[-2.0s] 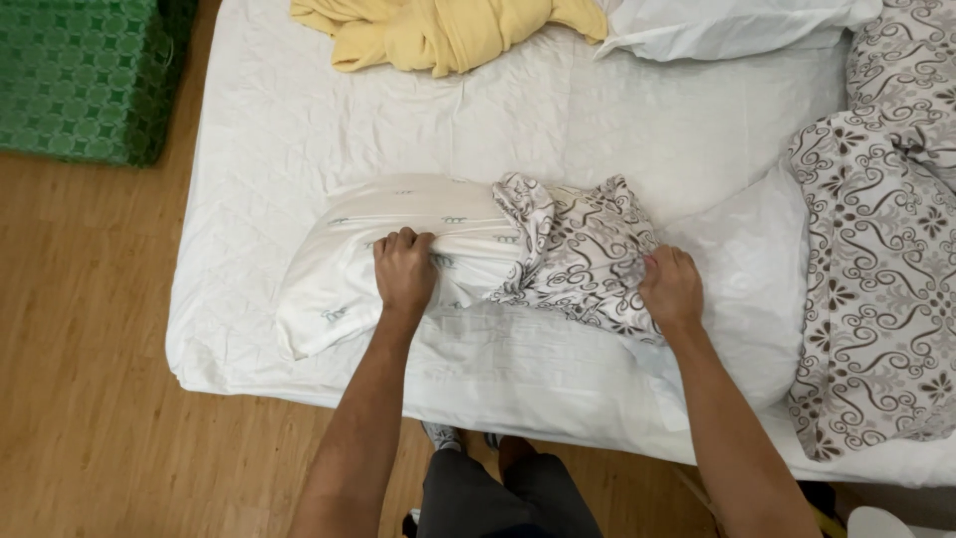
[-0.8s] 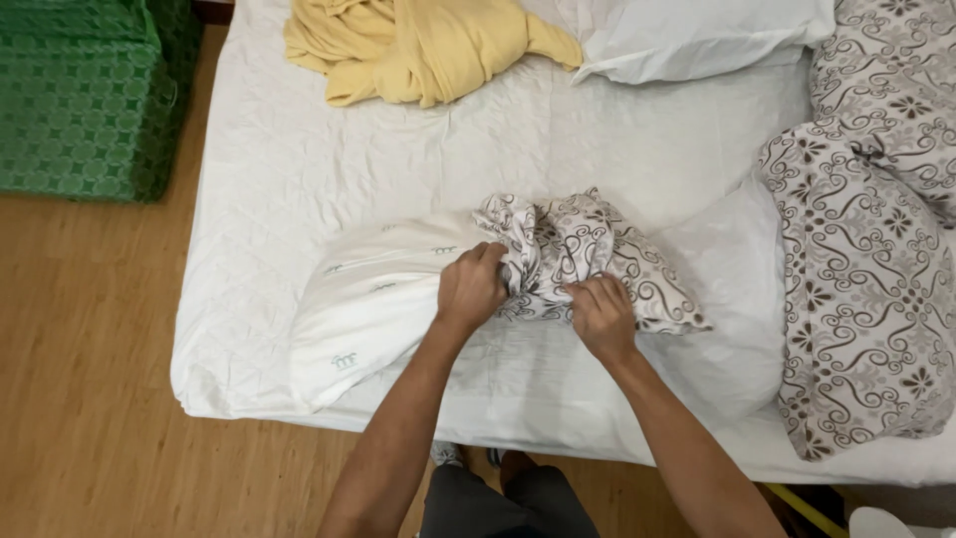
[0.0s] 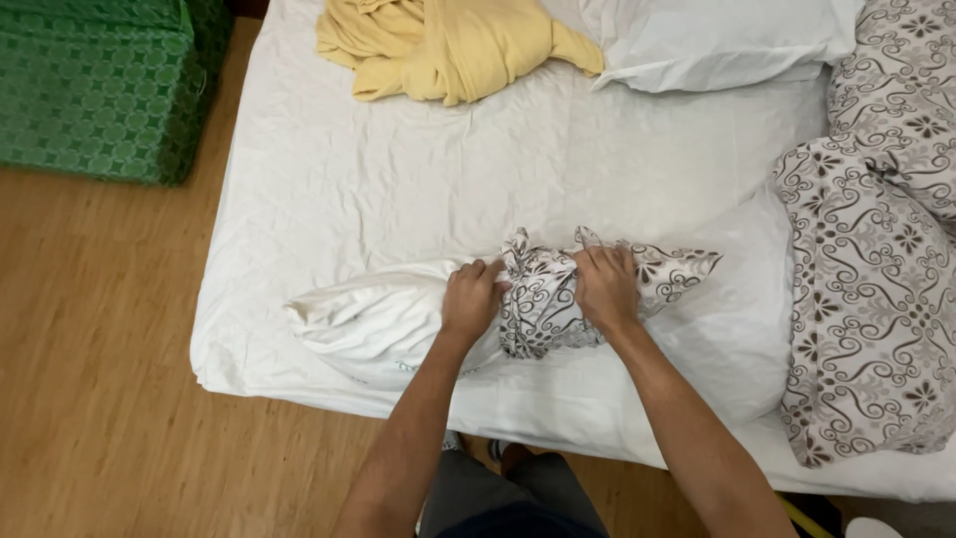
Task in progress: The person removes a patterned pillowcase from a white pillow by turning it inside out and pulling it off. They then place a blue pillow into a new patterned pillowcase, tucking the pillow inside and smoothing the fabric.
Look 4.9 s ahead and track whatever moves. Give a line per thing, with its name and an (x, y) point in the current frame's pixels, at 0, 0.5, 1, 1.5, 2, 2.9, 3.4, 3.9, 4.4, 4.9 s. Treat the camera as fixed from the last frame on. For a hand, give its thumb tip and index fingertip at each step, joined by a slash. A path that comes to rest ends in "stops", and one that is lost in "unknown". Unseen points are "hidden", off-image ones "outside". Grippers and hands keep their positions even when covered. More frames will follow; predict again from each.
white pillow with green logos: (426, 311) (429, 307) (429, 303) (434, 297) (434, 294) (435, 304) (430, 294) (426, 291) (401, 278) (427, 281)
patterned pillowcase: (583, 291) (599, 285) (602, 269) (601, 265) (591, 264) (589, 291) (591, 282) (591, 294) (592, 292) (579, 303)
left hand: (505, 289)/(501, 263) (473, 270)/(470, 268) (544, 299)/(545, 256) (500, 275)/(523, 264) (573, 295)/(574, 269) (538, 332)/(551, 311) (562, 315)/(566, 297) (557, 308)/(562, 290) (476, 260)/(486, 242) (525, 283)/(536, 266)
right hand: (585, 269)/(578, 260) (653, 267)/(651, 251) (562, 294)/(587, 273) (627, 290)/(633, 264) (607, 282)/(612, 266) (639, 268)/(635, 256) (584, 298)/(584, 275) (643, 272)/(643, 285) (752, 260)/(750, 255) (631, 298)/(622, 273)

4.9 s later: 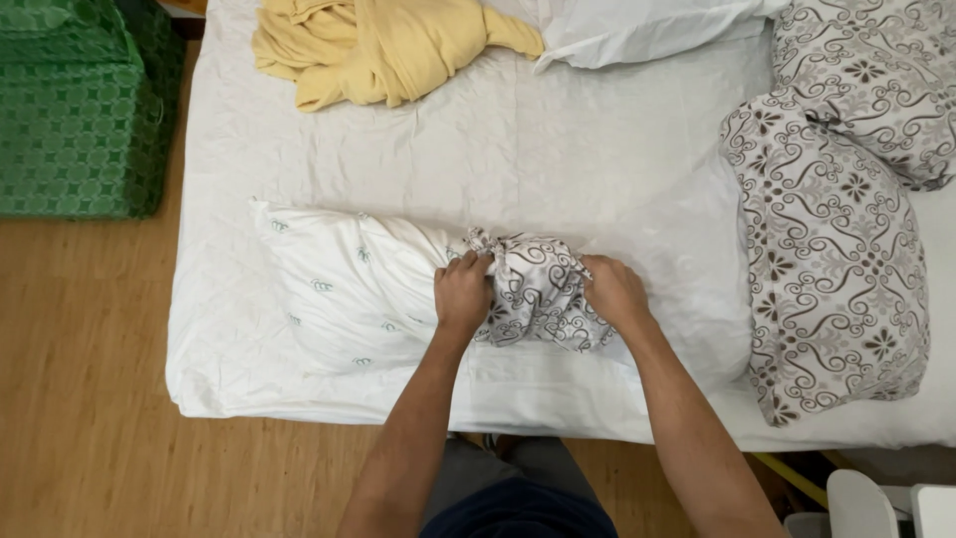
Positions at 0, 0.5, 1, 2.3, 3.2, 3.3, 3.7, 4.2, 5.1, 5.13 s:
white pillow with green logos: (381, 287) (357, 281) (392, 288) (376, 292) (379, 279) (377, 273) (429, 317) (432, 308) (424, 286) (426, 288)
patterned pillowcase: (538, 293) (542, 282) (545, 304) (557, 323) (547, 295) (556, 277) (560, 245) (538, 225) (525, 234) (525, 232)
left hand: (480, 279)/(489, 261) (441, 247)/(457, 220) (502, 289)/(518, 278) (485, 302)/(501, 296) (499, 253)/(505, 241) (500, 232)/(501, 217) (426, 226)/(409, 148) (426, 236)/(418, 155) (458, 229)/(459, 161) (463, 230)/(464, 166)
right hand: (587, 282)/(576, 259) (631, 263)/(618, 239) (552, 276)/(558, 244) (587, 300)/(579, 285) (563, 296)/(581, 247) (577, 269)/(593, 222) (544, 213)/(525, 180) (574, 191)/(575, 178) (571, 163)/(561, 191) (554, 167)/(550, 186)

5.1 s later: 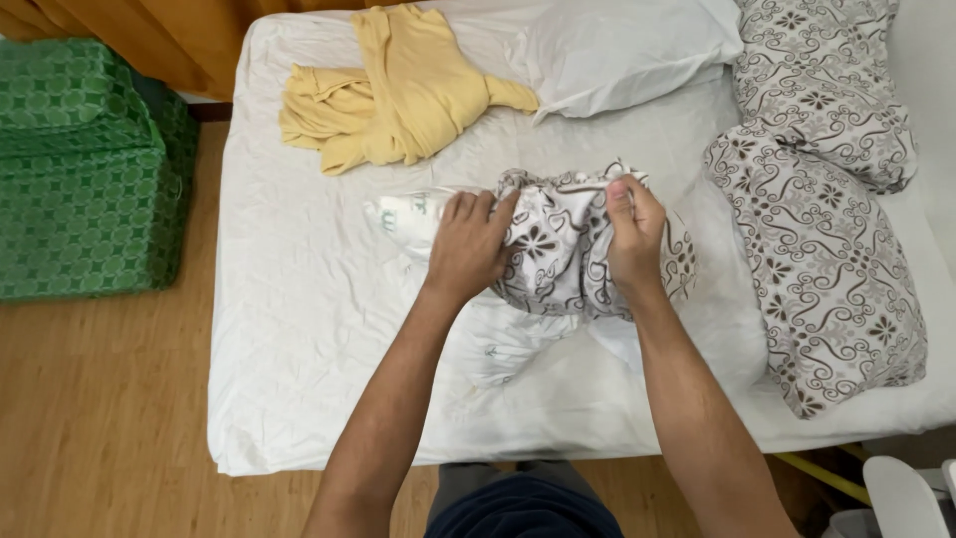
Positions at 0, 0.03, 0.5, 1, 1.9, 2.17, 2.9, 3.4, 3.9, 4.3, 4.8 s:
white pillow with green logos: (485, 306) (486, 309) (482, 315) (487, 273) (516, 238) (503, 152) (508, 168) (511, 209) (490, 203) stops
patterned pillowcase: (583, 247) (584, 244) (613, 286) (620, 281) (649, 266) (643, 250) (591, 281) (616, 265) (477, 277) (354, 297) (306, 327)
left hand: (511, 252)/(512, 190) (515, 252)/(516, 194) (559, 293)/(550, 226) (483, 240)/(464, 200) (540, 163)/(544, 129) (487, 70)/(478, 22) (441, 173)/(432, 155) (418, 231)/(356, 218) (479, 299)/(456, 256) (344, 302)/(343, 302) (332, 367)/(299, 356)
right hand: (620, 181)/(607, 207) (606, 184)/(599, 203) (564, 265)/(557, 221) (648, 234)/(636, 223) (706, 213)/(697, 214) (683, 207)/(679, 197) (621, 213)/(623, 188) (556, 216)/(553, 185) (462, 248)/(458, 233) (361, 239)/(359, 213) (362, 350)/(351, 318)

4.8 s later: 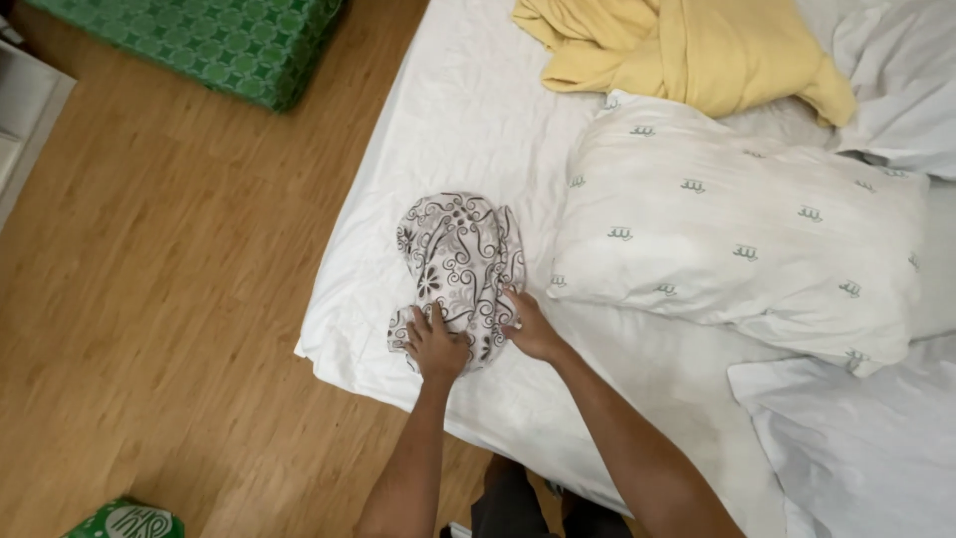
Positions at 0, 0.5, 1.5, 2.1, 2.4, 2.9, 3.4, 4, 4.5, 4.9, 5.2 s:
patterned pillowcase: (459, 279) (468, 296) stops
patterned pillowcase: outside outside outside outside outside outside outside (860, 387) (779, 351) (779, 322) (806, 330)
left hand: (466, 332)/(435, 303) (667, 363)/(662, 319) outside/(888, 500) outside outside outside outside (864, 507)/(861, 404) (703, 453)/(701, 365) (711, 434)/(672, 316) (795, 454)/(863, 361)
right hand: (503, 327)/(505, 287) (714, 370)/(708, 345) outside outside outside outside outside outside outside (885, 399)/(886, 386) (876, 415)/(889, 422)

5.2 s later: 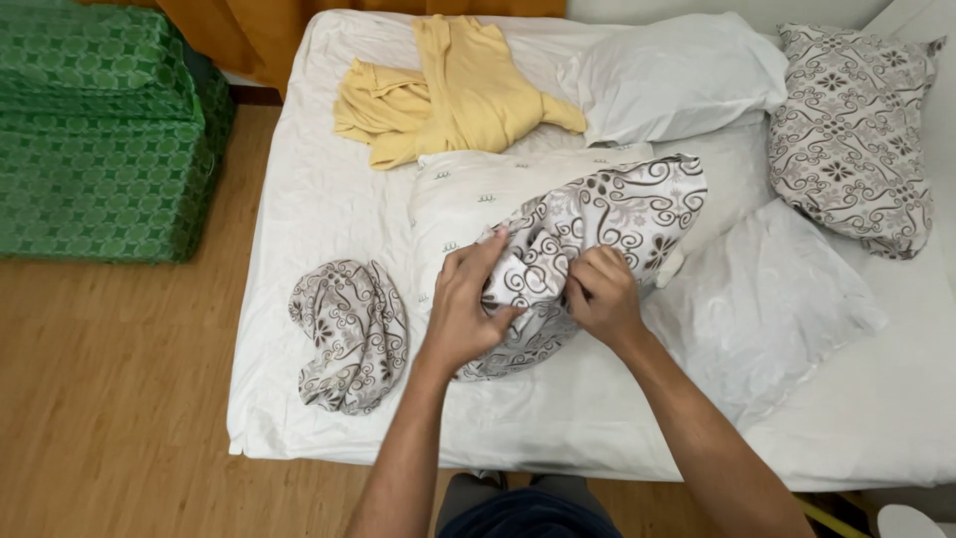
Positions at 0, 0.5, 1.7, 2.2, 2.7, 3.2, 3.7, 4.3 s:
patterned pillowcase: (568, 257) (570, 255) (597, 275) (594, 270) (602, 255) (608, 266) (603, 330) (584, 341)
blue pillow: hidden hidden (517, 281) (525, 272) (528, 261) (544, 284) (599, 285) (554, 296)
left hand: (512, 309)/(491, 225) (498, 286)/(516, 275) (522, 360)/(497, 298) (488, 342)/(496, 324) (556, 284)/(547, 244) (585, 296)/(566, 237) (571, 310)/(576, 289) (566, 329)/(569, 243)
right hand: (573, 276)/(578, 277) (574, 294)/(578, 291) (581, 324)/(535, 271) (582, 301)/(564, 293) (569, 335)/(562, 313) (595, 291)/(601, 265) (666, 247)/(658, 226) (653, 232)/(652, 210)

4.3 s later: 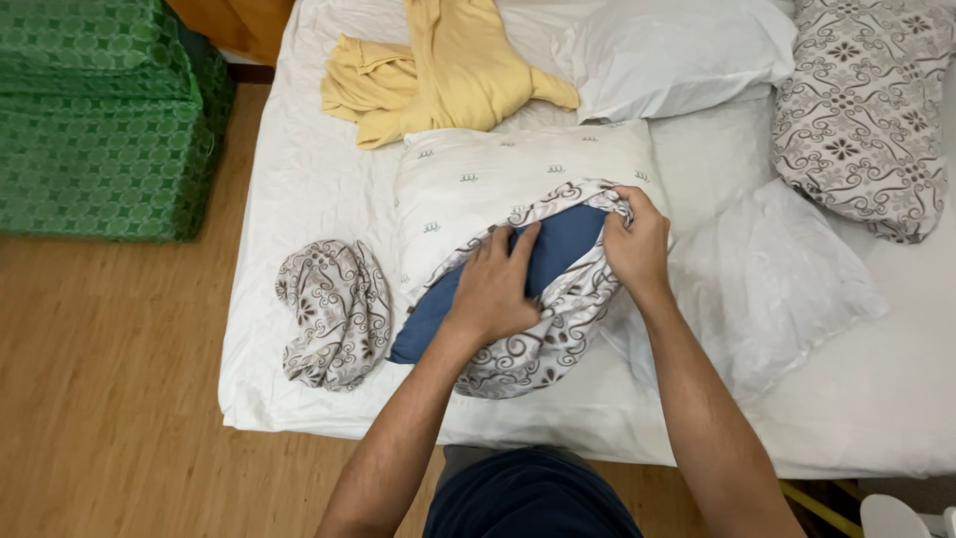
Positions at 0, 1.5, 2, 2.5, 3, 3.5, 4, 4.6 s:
patterned pillowcase: (553, 321) (515, 365) (517, 362) (528, 342) (538, 315) (557, 311) (556, 334) (530, 334)
blue pillow: (515, 276) (460, 304) (454, 309) (524, 255) (572, 223) (616, 237) (638, 238) (588, 258)
left hand: (528, 310)/(531, 223) (483, 220)/(473, 233) (497, 214)/(491, 220) (491, 329)/(433, 257) (486, 290)/(472, 239) (519, 275)/(496, 222) (494, 294)/(491, 241) (523, 270)/(458, 220)
right hand: (619, 210)/(619, 188) (574, 271)/(554, 243) (508, 275)/(527, 205) (573, 220)/(588, 198) (500, 305)/(486, 241) (566, 260)/(561, 234) (629, 198)/(638, 196) (542, 243)/(550, 221)

